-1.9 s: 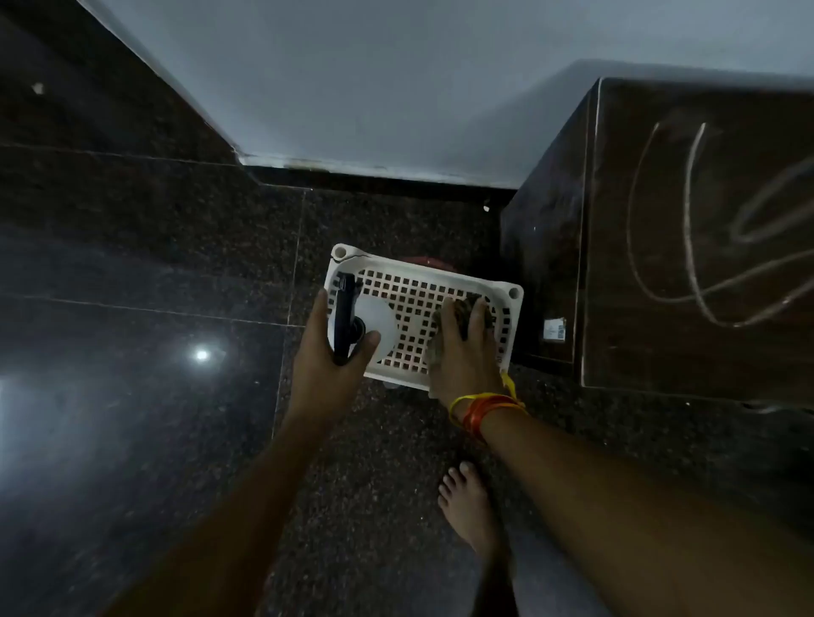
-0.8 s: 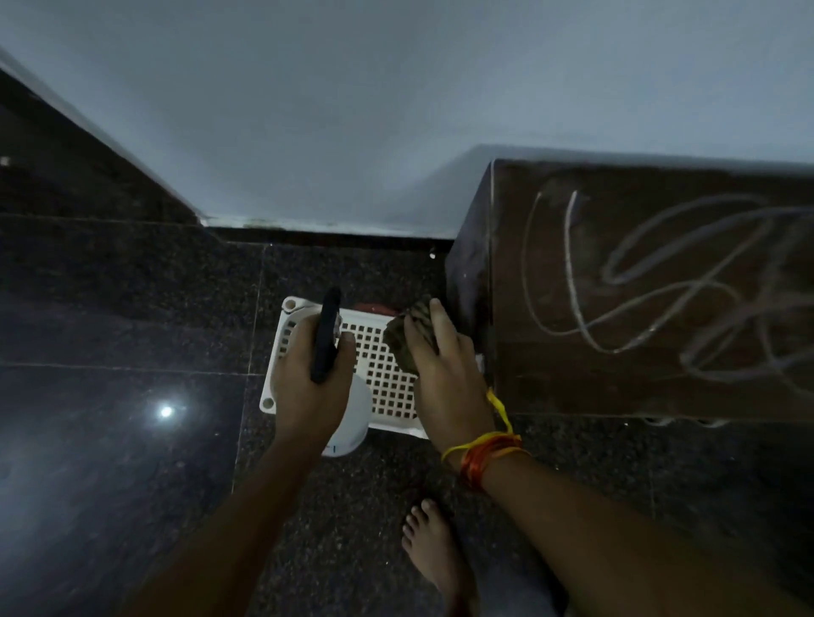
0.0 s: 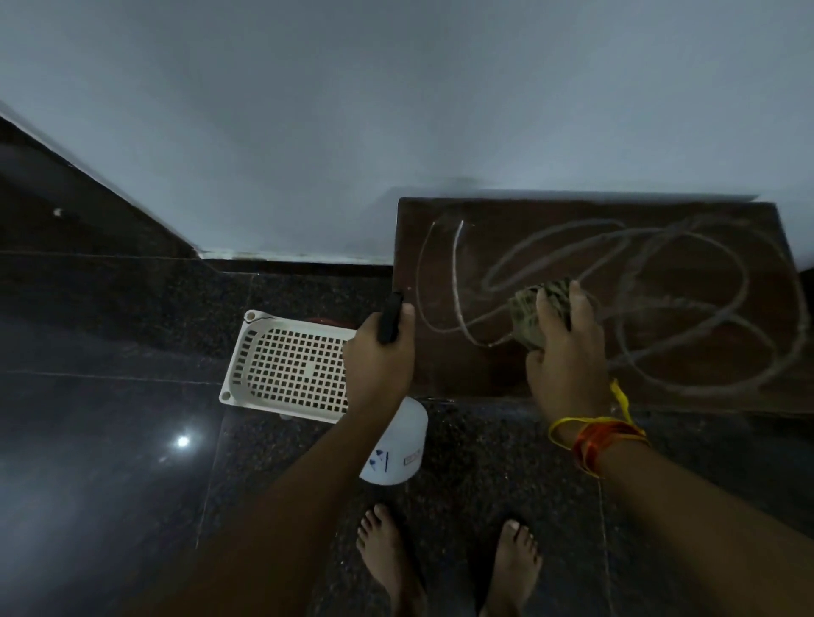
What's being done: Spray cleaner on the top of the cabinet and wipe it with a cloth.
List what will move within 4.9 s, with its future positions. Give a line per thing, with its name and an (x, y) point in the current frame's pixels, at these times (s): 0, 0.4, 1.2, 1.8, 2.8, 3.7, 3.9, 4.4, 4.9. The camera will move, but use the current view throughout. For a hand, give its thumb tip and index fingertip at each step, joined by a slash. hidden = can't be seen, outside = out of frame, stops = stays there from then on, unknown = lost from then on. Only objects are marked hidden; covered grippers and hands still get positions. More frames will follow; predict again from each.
white spray bottle with black nozzle: (396, 413) (408, 391) (386, 441) (325, 455) (542, 357) (454, 446) (408, 457) (320, 479) (338, 430)
olive green patterned cloth: (547, 314) (566, 325) (606, 334) (598, 331) (714, 332) (647, 313) (583, 313) (496, 309) (449, 327)
left hand: (406, 301)/(409, 334) (428, 265)/(428, 306) (468, 372)/(444, 399) (434, 422)/(407, 431) (606, 246)/(589, 295) (537, 389)/(506, 418) (478, 386)/(454, 412) (382, 405)/(371, 434) (364, 354)/(366, 374)
right hand: (547, 351)/(546, 291) (571, 362)/(571, 302) (608, 369)/(613, 312) (599, 365)/(604, 305) (710, 366)/(726, 305) (640, 342)/(655, 286) (576, 338)/(591, 283) (487, 335)/(498, 284) (425, 350)/(441, 320)

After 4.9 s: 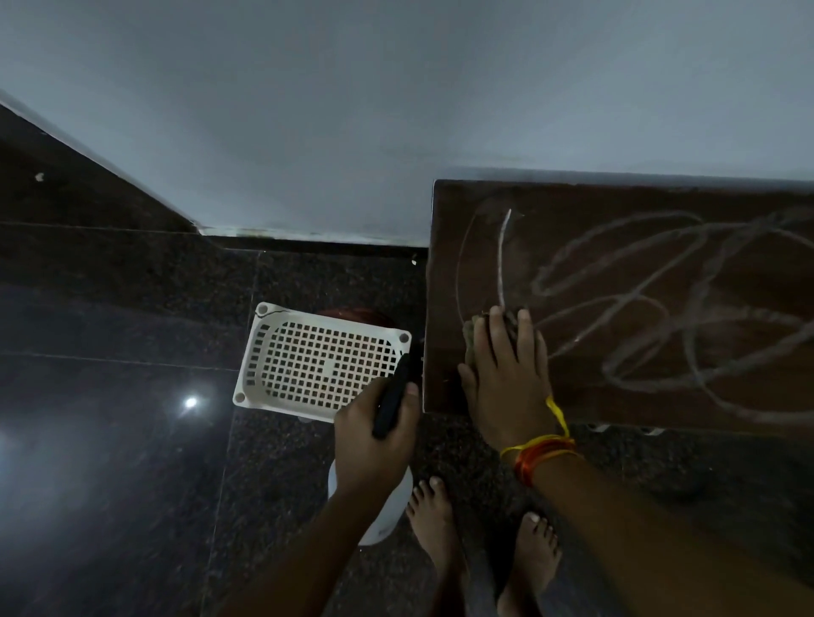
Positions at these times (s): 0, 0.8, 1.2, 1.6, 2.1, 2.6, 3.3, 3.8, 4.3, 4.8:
white spray bottle with black nozzle: (380, 476) (366, 402) (364, 383) (366, 372) (364, 349) (371, 331) (376, 339) (377, 365) (378, 394) (423, 421)
olive green patterned cloth: (496, 340) (471, 330) (466, 341) (461, 255) (457, 243) (458, 255) (502, 189) (510, 208) (495, 328) (532, 358)
left hand: (409, 386)/(407, 402) (386, 311)/(385, 341) (375, 286)/(381, 311) (378, 276)/(382, 308) (375, 262)/(379, 289) (382, 242)/(387, 269) (385, 250)/(391, 279) (388, 273)/(396, 300) (388, 292)/(394, 323) (434, 313)/(437, 350)
right hand: (469, 368)/(484, 330) (442, 357)/(447, 317) (433, 377)/(441, 331) (427, 285)/(441, 244) (424, 269)/(436, 231) (426, 284)/(438, 243) (477, 215)/(490, 180) (485, 232)/(499, 198) (465, 355)/(479, 311) (505, 383)/(519, 341)

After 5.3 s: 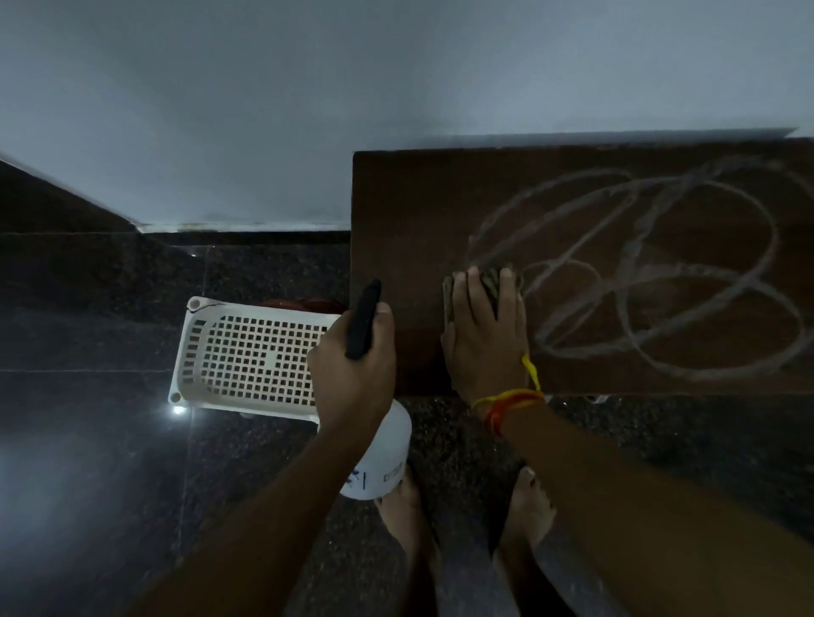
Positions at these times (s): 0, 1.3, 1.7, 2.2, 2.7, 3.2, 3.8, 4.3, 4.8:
white spray bottle with black nozzle: (378, 420) (422, 393) (430, 362) (430, 314) (429, 294) (432, 296) (448, 314) (457, 336) (470, 345)
olive green patterned cloth: (483, 298) (494, 263) (491, 244) (495, 225) (497, 219) (494, 191) (513, 158) (526, 162) (537, 199)
left hand: (383, 302)/(391, 335) (427, 267)/(438, 299) (433, 237)/(445, 270) (433, 189)/(445, 222) (434, 175)/(445, 203) (439, 179)/(448, 207) (456, 192)/(465, 220) (463, 214)/(472, 243) (475, 214)/(484, 246)
right hand: (452, 326)/(465, 282) (467, 288)/(479, 246) (462, 271)/(475, 226) (467, 251)/(476, 208) (469, 245)/(479, 203) (468, 215)/(479, 173) (486, 187)/(498, 147) (499, 189)/(508, 158) (509, 223)/(516, 183)

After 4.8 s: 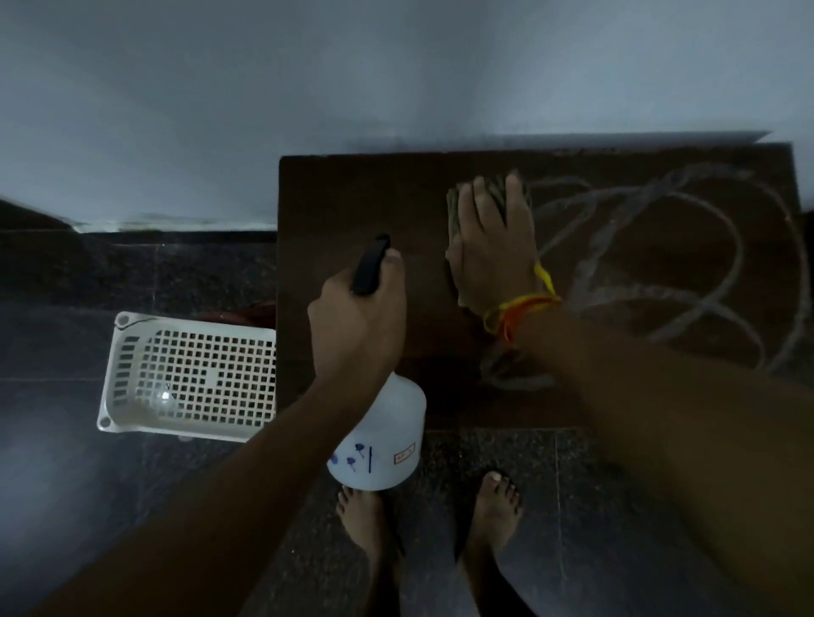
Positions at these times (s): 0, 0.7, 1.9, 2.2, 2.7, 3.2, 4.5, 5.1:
white spray bottle with black nozzle: (383, 398) (395, 459) (421, 518) (436, 499) (462, 449) (467, 393) (456, 385) (451, 510)
olive green patterned cloth: (487, 210) (497, 272) (517, 373) (523, 333) (523, 268) (518, 222) (523, 205) (520, 314)
left hand: (393, 245)/(401, 283) (406, 299)/(417, 338) (437, 346)/(447, 397) (449, 330)/(462, 378) (475, 285)/(487, 323) (483, 242)/(494, 278) (455, 232)/(471, 272) (455, 339)/(468, 381)
right hand: (455, 237)/(465, 190) (468, 302)/(482, 255) (490, 403)/(500, 353) (494, 363)/(509, 314) (494, 296)/(509, 246) (488, 251)/(501, 201) (495, 235)/(507, 186) (491, 347)/(504, 293)

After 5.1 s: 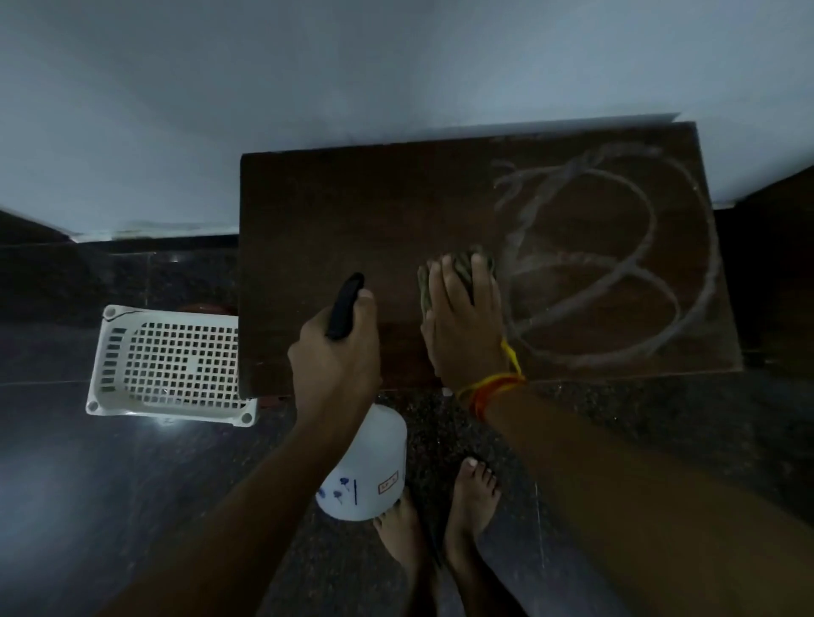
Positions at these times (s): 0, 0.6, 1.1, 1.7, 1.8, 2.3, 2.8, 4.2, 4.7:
white spray bottle with black nozzle: (365, 429) (338, 503) (351, 536) (478, 509) (509, 499) (612, 429) (659, 461) (685, 469) (583, 485)
olive green patterned cloth: (457, 284) (453, 337) (452, 342) (557, 341) (618, 334) (769, 316) outside outside (648, 312)
left hand: (368, 285)/(381, 321) (348, 341)/(365, 391) (365, 376)/(380, 422) (487, 346)/(500, 389) (525, 337)/(530, 381) (655, 264)/(643, 324) (748, 327)/(708, 373) (766, 345)/(725, 394) (593, 357)/(589, 390)
right hand: (433, 314)/(442, 266) (429, 365)/(438, 320) (434, 366)/(432, 326) (556, 353)/(551, 321) (619, 345)/(610, 310) (776, 322)/(770, 283) outside outside (648, 331)/(648, 288)

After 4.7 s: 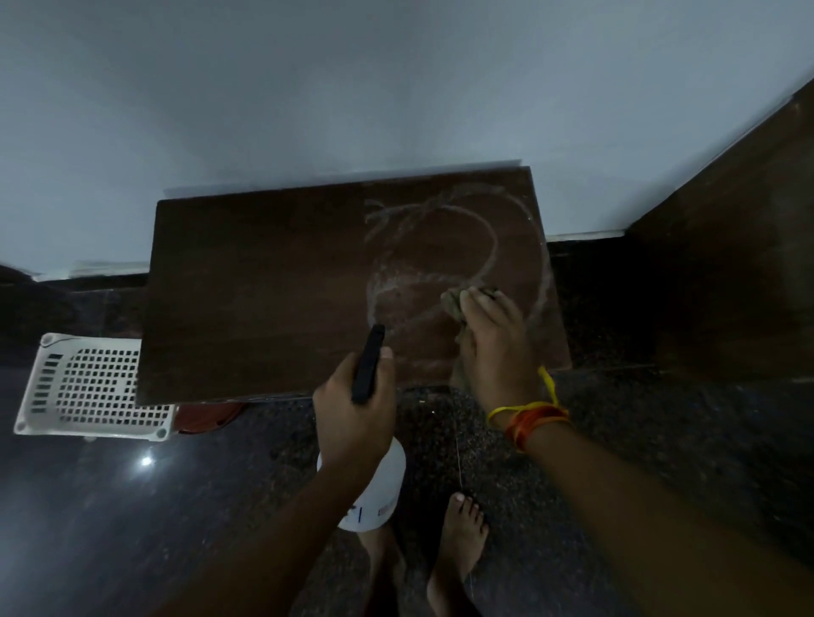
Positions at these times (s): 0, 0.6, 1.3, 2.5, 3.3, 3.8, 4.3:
white spray bottle with black nozzle: (371, 455) (289, 428) (286, 376) (282, 301) (284, 290) (280, 291) (279, 282)
olive green patterned cloth: (468, 318) (391, 322) (383, 291) (381, 220) (378, 193) (379, 194) (377, 227)
left hand: (384, 349)/(389, 378) (305, 329)/(312, 352) (297, 275)/(307, 302) (295, 207)/(298, 228) (300, 197)/(301, 217) (296, 200)/(299, 219) (296, 191)/(301, 211)
right hand: (467, 334)/(468, 299) (376, 349)/(389, 312) (367, 313)/(383, 279) (362, 239)/(379, 212) (360, 211)/(375, 188) (360, 211)/(378, 188) (357, 241)/(374, 215)

